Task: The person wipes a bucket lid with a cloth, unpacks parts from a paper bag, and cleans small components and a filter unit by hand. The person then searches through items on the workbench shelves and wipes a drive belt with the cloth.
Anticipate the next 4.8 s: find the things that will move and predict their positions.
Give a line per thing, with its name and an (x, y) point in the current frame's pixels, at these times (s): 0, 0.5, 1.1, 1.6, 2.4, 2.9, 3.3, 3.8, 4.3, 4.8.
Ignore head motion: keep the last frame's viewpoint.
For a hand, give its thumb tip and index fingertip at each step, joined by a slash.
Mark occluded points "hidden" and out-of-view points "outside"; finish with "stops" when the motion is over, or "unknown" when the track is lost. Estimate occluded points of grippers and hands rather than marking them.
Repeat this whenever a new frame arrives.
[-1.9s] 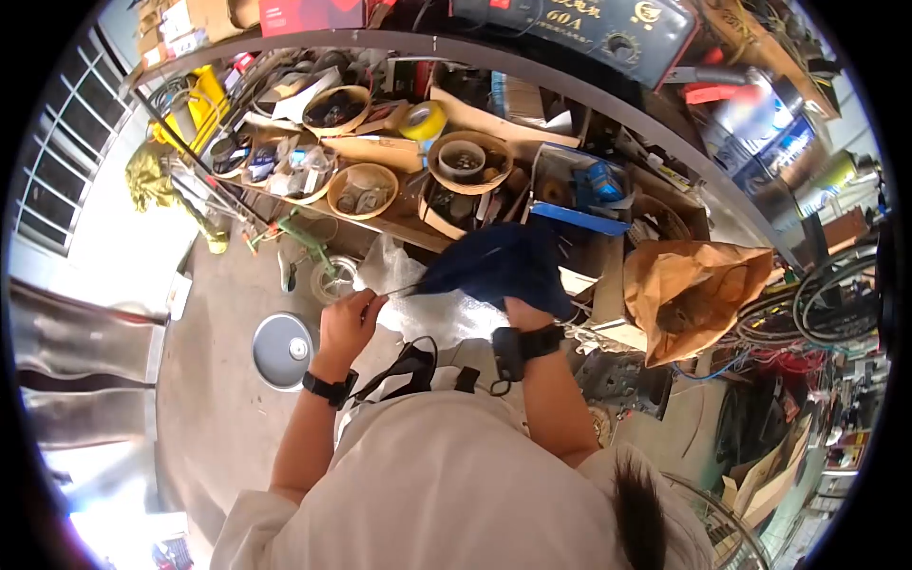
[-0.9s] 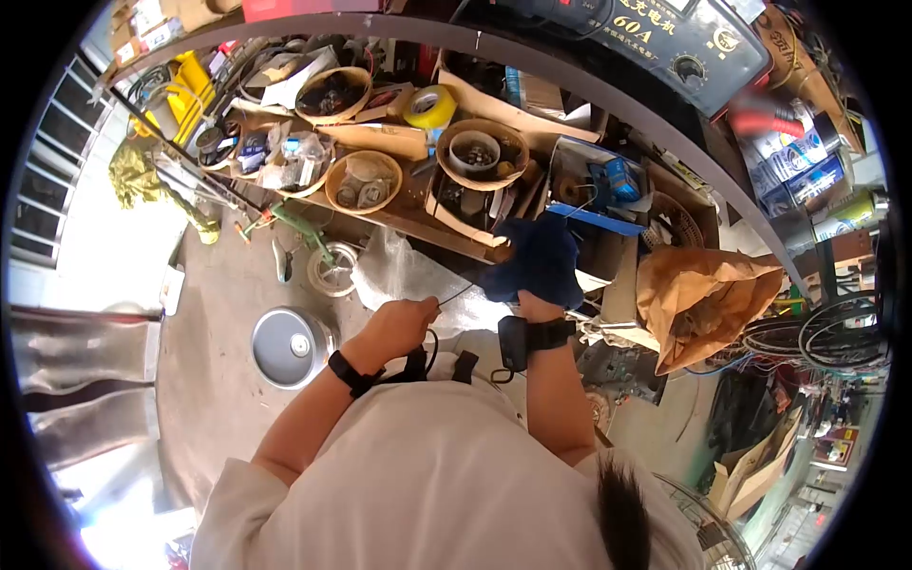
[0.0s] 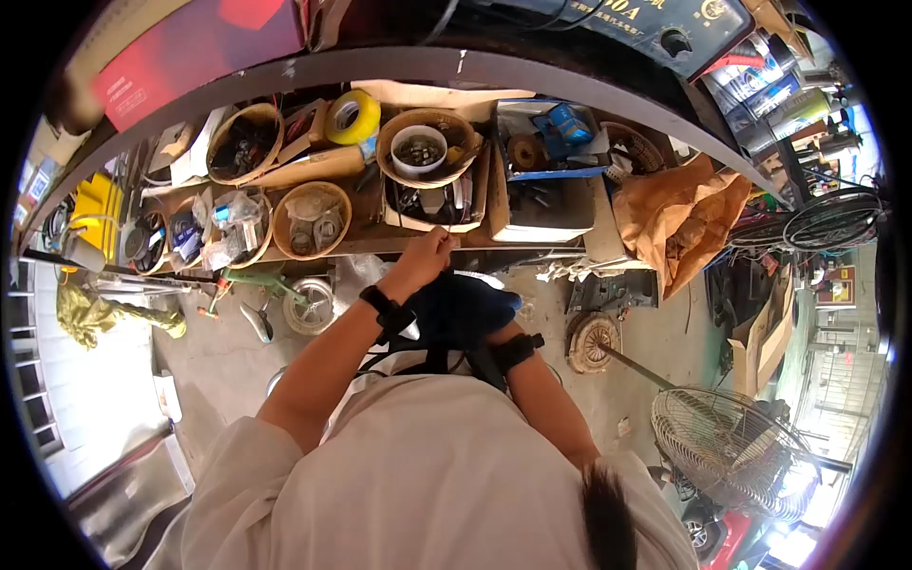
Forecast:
dark blue cloth: (467, 305) (498, 284) (584, 288) (613, 363) (570, 282) (576, 319) (591, 313) (526, 271) (502, 240) (536, 286)
thin metal rod: (450, 256) (476, 229) hidden hidden hidden hidden hidden hidden hidden hidden
left hand: (453, 240)/(448, 247) (481, 239)/(477, 246) (475, 263)/(474, 260) (393, 286)/(394, 286) (377, 303)/(379, 302) (359, 225)/(359, 232) (380, 196)/(401, 216) (380, 203)/(381, 208) (381, 196)/(386, 206) (368, 178)/(371, 187)
right hand: (446, 303)/(441, 287) (473, 291)/(456, 272) (559, 285)/(552, 268) (616, 337)/(613, 334) (553, 263)/(556, 259) (575, 310)/(581, 303) (573, 311)/(577, 295) (512, 272)/(516, 259) (490, 243)/(495, 234) (509, 286)/(512, 275)

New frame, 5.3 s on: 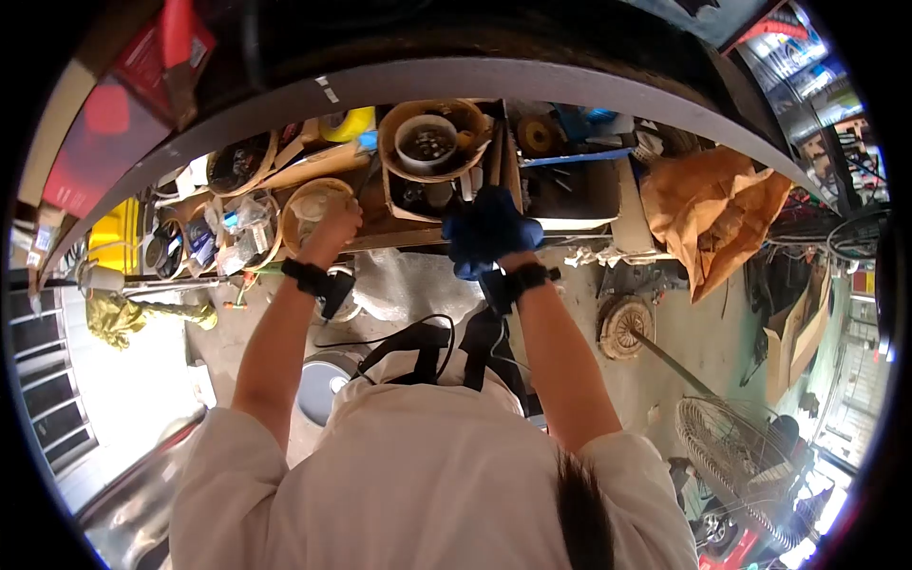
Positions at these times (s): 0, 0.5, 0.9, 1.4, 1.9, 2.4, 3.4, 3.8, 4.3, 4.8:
dark blue cloth: (489, 231) (465, 199) (566, 304) (638, 343) (651, 294) (638, 272) (502, 206) (438, 208) (374, 302) (423, 383)
long flat metal file: (365, 180) (294, 263) (451, 254) (507, 165) hidden hidden hidden hidden hidden hidden
left hand: (353, 206)/(356, 216) (276, 344)/(284, 355) (401, 299)/(396, 298) (522, 195)/(514, 193) (520, 216)/(512, 214) (524, 227)/(513, 224) (506, 273)/(496, 212) unknown
right hand: (473, 221)/(470, 211) (442, 192)/(436, 182) (573, 289)/(567, 270) (636, 337)/(634, 314) (631, 294)/(625, 269) (620, 267)/(612, 243) (519, 185)/(491, 179) (467, 194)/(446, 178) (345, 316)/(350, 304) (398, 382)/(403, 375)

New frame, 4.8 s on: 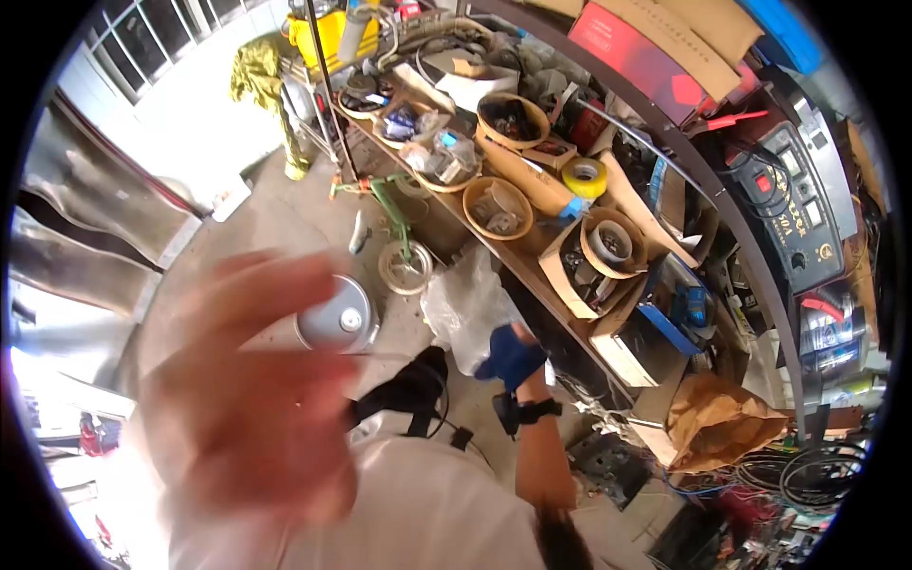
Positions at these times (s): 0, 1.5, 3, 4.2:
dark blue cloth: (509, 358) (149, 265) (238, 55) (274, 35)
gray-blue smartphone: hidden (168, 48) outside hidden
left hand: (327, 341)/(362, 338) (135, 259)/(136, 254) (238, 53)/(239, 54) (267, 36)/(270, 36)
right hand: (495, 341)/(499, 341) (167, 256)/(166, 250) (306, 12)/outside (321, 56)/(347, 55)

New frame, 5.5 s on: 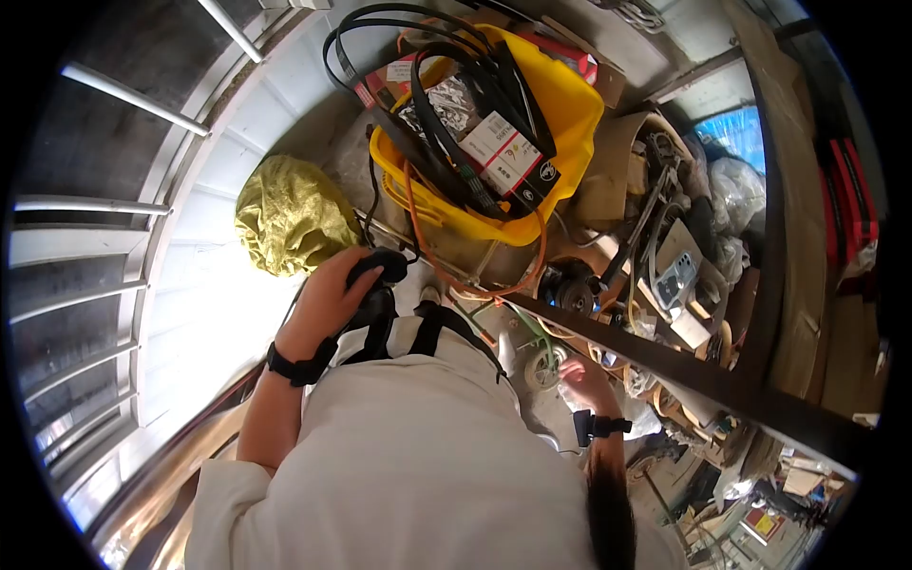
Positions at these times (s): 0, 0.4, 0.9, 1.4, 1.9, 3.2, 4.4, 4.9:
dark blue cloth: (379, 268) (355, 279) (301, 280) (305, 302) (286, 320) (336, 179) (341, 199) (215, 198)
red, white and black cardboard belt sleeve: (507, 157) (500, 151) (585, 131) (329, 254) (306, 271) (336, 224) (446, 204) (359, 229)
black ribbed drive belt: (480, 125) (480, 125) (480, 125) (480, 125) (458, 116) (471, 140) (406, 124) (406, 124)
left hand: (378, 272)/(371, 259) (351, 286)/(349, 268) (308, 285)/(302, 267) (314, 261)/(323, 233) (287, 271)/(298, 253) (324, 216)/(325, 211) (325, 231)/(317, 214) (181, 186)/(181, 174)
right hand: (565, 371)/(563, 365) (502, 180)/(527, 148) (566, 137)/(563, 122) (312, 294)/(329, 243) (404, 169)/(424, 152) (469, 195)/(490, 177) (447, 203)/(483, 179) (358, 212)/(377, 195)

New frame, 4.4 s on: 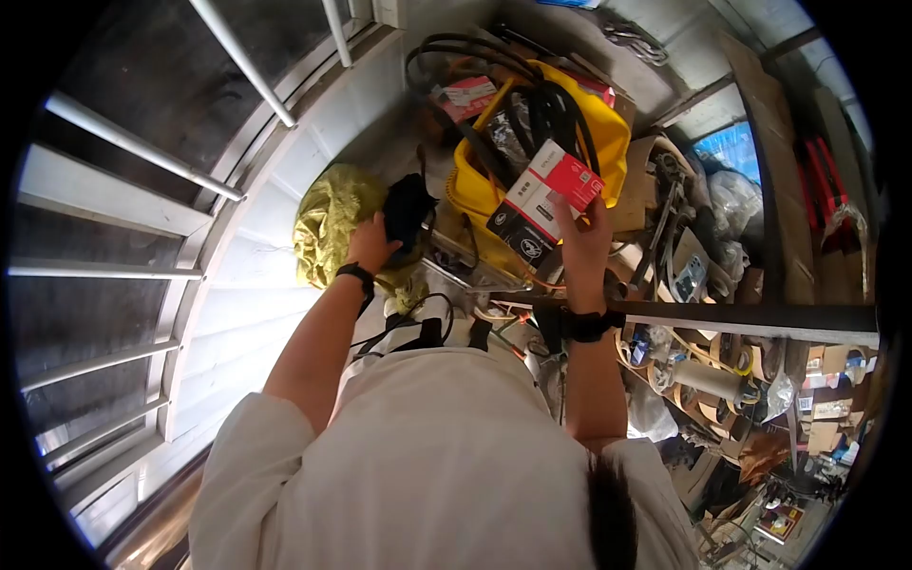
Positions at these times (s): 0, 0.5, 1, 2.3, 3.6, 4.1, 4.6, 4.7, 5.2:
dark blue cloth: (408, 208) (332, 176) (386, 256) (596, 231) (556, 227) (592, 238) (559, 225) (549, 223) (627, 172)
red, white and black cardboard belt sleeve: (544, 202) (430, 235) (424, 191) stops
black ribbed drive belt: (549, 125) (549, 125) (549, 125) (549, 125) (495, 129) (472, 233) (454, 191) (446, 208) (460, 186)
left hand: (390, 238)/(383, 221) (294, 158)/(293, 147) (378, 211)/(379, 191) (523, 216)/(530, 184) (537, 204)/(537, 196) (387, 193)/(425, 169) (470, 249)/(448, 260) (469, 244)/(435, 279) (261, 216)/(259, 255)
right hand: (556, 199)/(574, 184) (433, 217)/(446, 204) (391, 212)/(382, 203) (639, 227)/(630, 205) (511, 235)/(524, 205) (546, 236)/(564, 222) (489, 247)/(502, 231) (497, 232)/(506, 221) (590, 151)/(601, 142)

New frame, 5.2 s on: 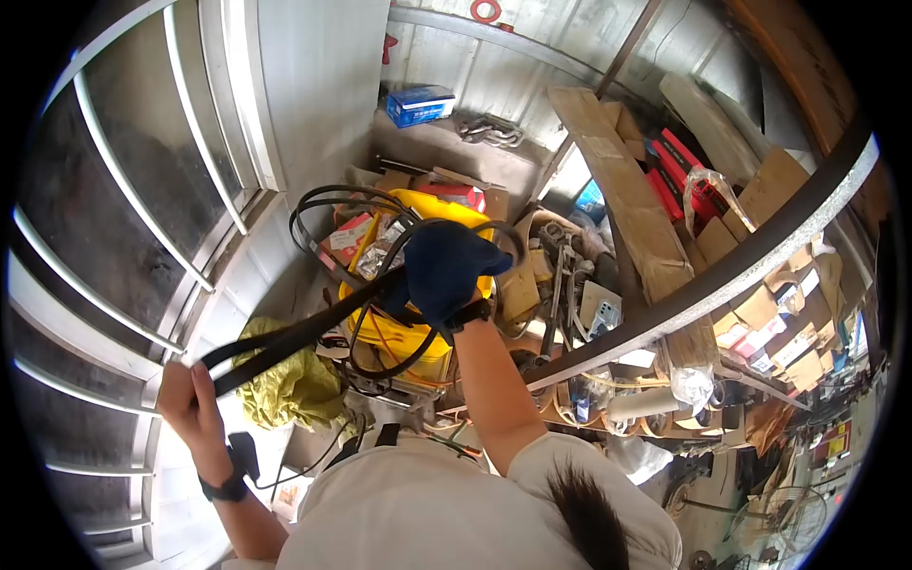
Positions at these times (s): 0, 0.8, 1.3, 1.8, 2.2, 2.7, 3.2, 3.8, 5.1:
dark blue cloth: (449, 271) (436, 285) (386, 308) (470, 307) (463, 326) (358, 346) (355, 357) (396, 348) (330, 512)
black ribbed drive belt: (321, 325) (317, 331) (324, 327) (326, 294) (249, 309) (260, 320) (304, 381) (337, 346) (277, 501)
left hand: (191, 362)/(195, 388) (221, 353)/(220, 377) (326, 333)/(315, 317) (305, 321)/(294, 316) (277, 317)/(269, 310) (267, 342)/(255, 318) (262, 375)/(246, 348) (335, 377)/(319, 352) (295, 516)/(268, 494)
right hand: (412, 267)/(420, 256) (391, 311)/(398, 294) (348, 318)/(355, 308) (441, 318)/(448, 300) (431, 311)/(441, 286) (336, 381)/(319, 343) (347, 398)/(321, 341) (365, 379)/(346, 332) (306, 512)/(300, 506)

